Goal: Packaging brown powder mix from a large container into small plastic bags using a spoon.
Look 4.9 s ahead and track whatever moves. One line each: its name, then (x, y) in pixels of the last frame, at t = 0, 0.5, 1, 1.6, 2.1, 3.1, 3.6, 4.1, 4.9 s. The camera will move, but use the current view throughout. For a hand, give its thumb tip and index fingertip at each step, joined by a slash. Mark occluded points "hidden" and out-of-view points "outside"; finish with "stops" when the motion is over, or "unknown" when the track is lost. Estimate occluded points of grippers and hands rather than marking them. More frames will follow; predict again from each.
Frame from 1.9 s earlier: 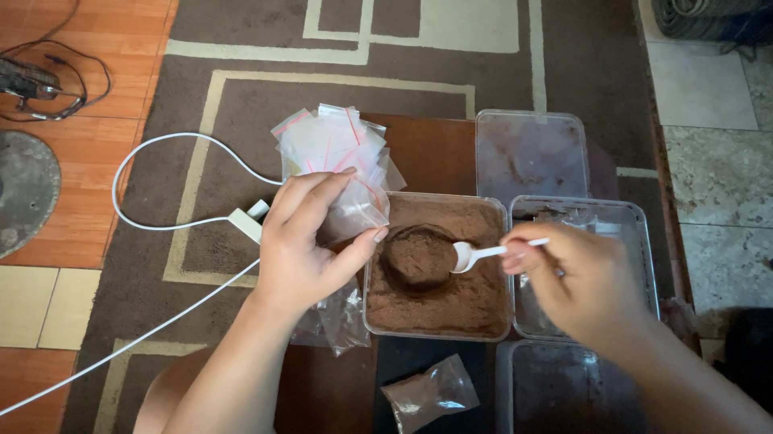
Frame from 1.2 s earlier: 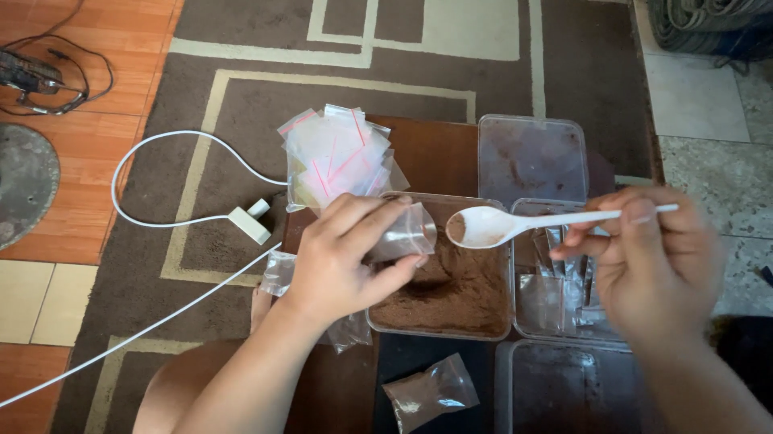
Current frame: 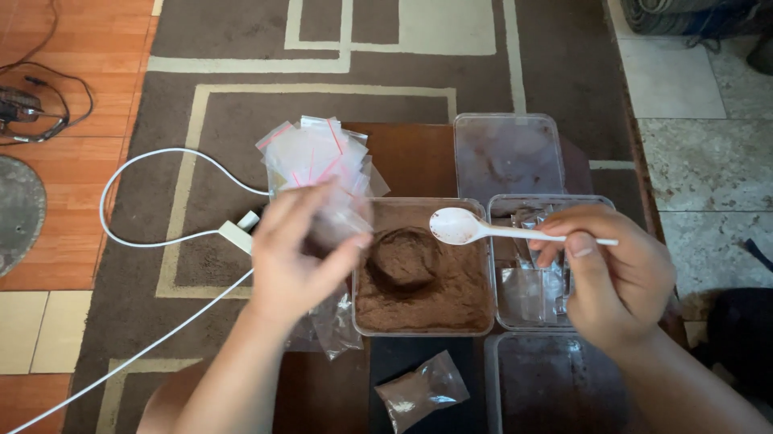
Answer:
white plastic spoon: (512, 233) (492, 237) (490, 231) (459, 261) (518, 215) (496, 240) (474, 253) (466, 258) (494, 232)
small clear zip bag: (337, 221) (249, 182) (240, 170) (317, 212) (359, 239) (320, 210) (371, 253) (330, 219) (346, 226)
left hand: (364, 237)/(333, 184) (275, 203)/(244, 161) (264, 193)/(242, 153) (341, 231)/(309, 178) (381, 260)/(360, 209) (348, 229)/(314, 174) (398, 269)/(382, 218) (356, 238)/(325, 184) (373, 247)/(348, 193)
right hand: (572, 238)/(550, 231) (530, 246)/(517, 236) (527, 237)/(512, 227) (482, 276)/(469, 267) (594, 205)/(571, 204) (540, 235)/(521, 224) (536, 265)/(519, 253) (510, 273)/(500, 258) (553, 248)/(536, 228)

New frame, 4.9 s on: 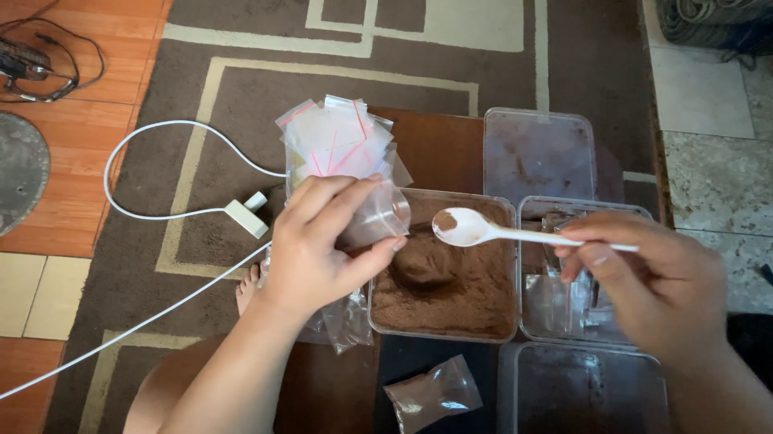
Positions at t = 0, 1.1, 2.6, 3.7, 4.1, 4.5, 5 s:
white plastic spoon: (524, 235) (529, 234) (447, 254) (445, 258) (450, 244) (446, 255) (452, 249)
right hand: (587, 257)/(571, 235) (586, 237)/(566, 224) (488, 288)/(467, 276) (499, 286)/(470, 279) (497, 280)/(472, 265) (492, 287)/(466, 274) (493, 288)/(472, 273)

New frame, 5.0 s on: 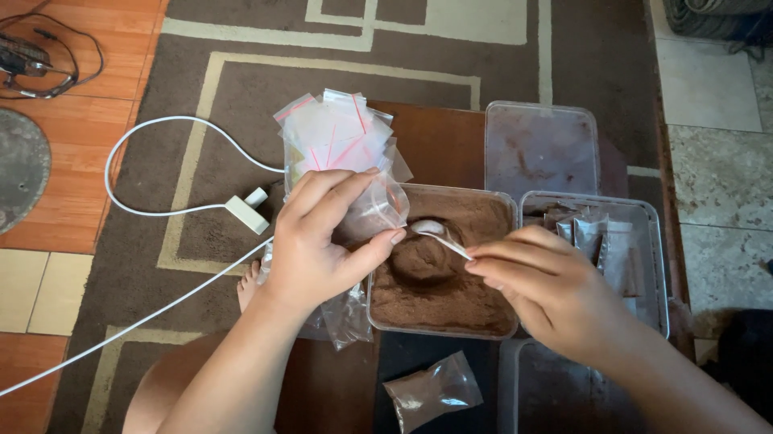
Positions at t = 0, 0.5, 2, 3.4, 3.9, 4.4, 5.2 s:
white plastic spoon: (452, 245) (466, 250) (481, 261) (455, 272) (449, 256) (455, 246) (448, 255)
right hand: (493, 284)/(472, 269) (495, 293)/(484, 275) (505, 254)/(494, 251) (485, 276)/(476, 267) (478, 277)/(473, 254) (484, 265)/(481, 246) (469, 286)/(461, 260)

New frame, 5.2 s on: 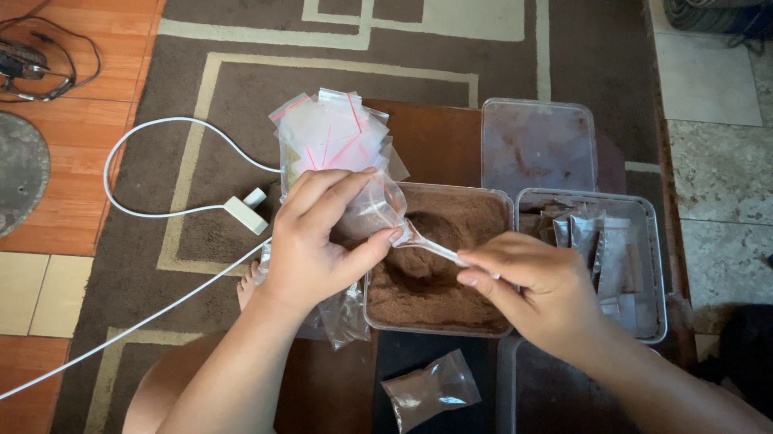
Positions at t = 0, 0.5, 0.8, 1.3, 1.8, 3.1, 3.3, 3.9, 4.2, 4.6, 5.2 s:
right hand: (466, 283)/(458, 257) (473, 284)/(459, 268) (472, 283)/(461, 263) (468, 283)/(458, 261) (476, 277)/(464, 266) (474, 270)/(466, 256) (479, 264)/(473, 247) (477, 263)/(475, 247) (475, 268)/(469, 248) (468, 277)/(462, 253) (474, 275)/(470, 260)

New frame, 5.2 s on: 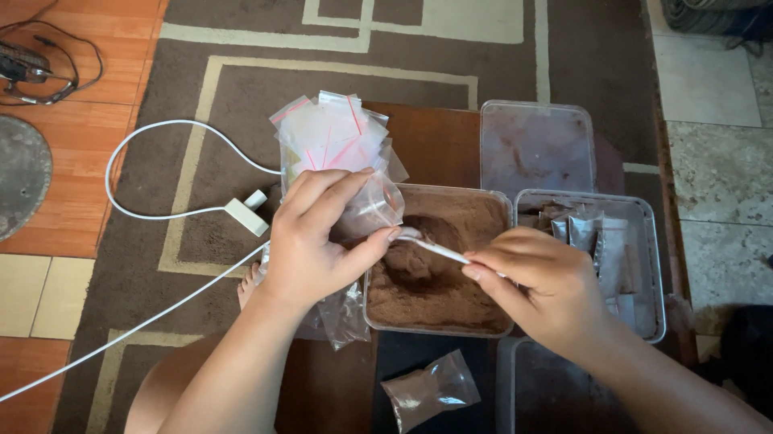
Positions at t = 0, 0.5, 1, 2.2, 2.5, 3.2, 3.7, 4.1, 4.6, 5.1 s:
white plastic spoon: (446, 252) (439, 271) (440, 258) (441, 273) (445, 273) (452, 278) (441, 271) (459, 273) (473, 258) (476, 256)
right hand: (471, 274)/(467, 259) (475, 303)/(464, 283) (469, 283)/(458, 262) (490, 290)/(473, 277) (497, 282)/(478, 274) (471, 287)/(471, 265) (476, 282)/(469, 274) (487, 278)/(479, 270) (510, 256)/(500, 250) (508, 259)/(499, 246)

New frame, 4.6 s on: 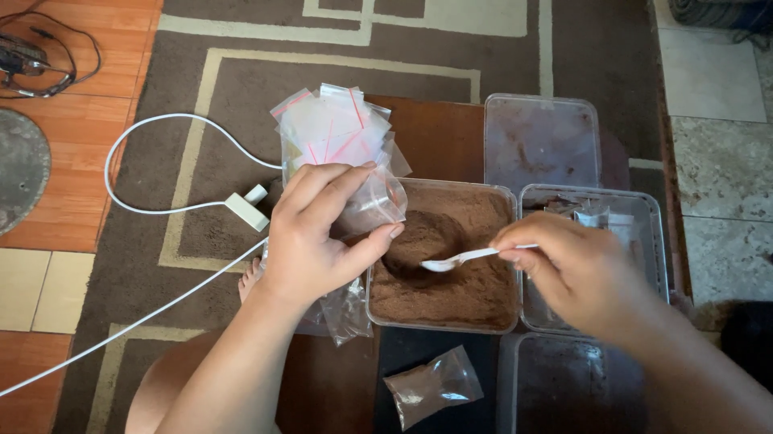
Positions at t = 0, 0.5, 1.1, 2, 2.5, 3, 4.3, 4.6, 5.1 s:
white plastic spoon: (476, 254) (479, 252) (495, 240) (474, 246) (548, 216) (547, 211) (539, 211) (556, 212) (542, 229)
small clear zip bag: (371, 203) (369, 203) (371, 204) (405, 236) (361, 197) (383, 210) (383, 204) (408, 224) (399, 218)
left hand: (395, 225)/(370, 169) (392, 226)/(370, 169) (395, 227)/(373, 170) (425, 257)/(418, 202) (384, 219)/(365, 165) (408, 234)/(390, 173) (404, 225)/(387, 166) (427, 247)/(416, 189) (420, 242)/(405, 177)
right hand: (513, 253)/(503, 247) (511, 255)/(502, 242) (520, 247)/(510, 227) (530, 259)/(523, 260) (585, 224)/(592, 196) (596, 205)/(599, 180) (582, 213)/(584, 190) (620, 212)/(629, 186) (590, 241)/(591, 222)

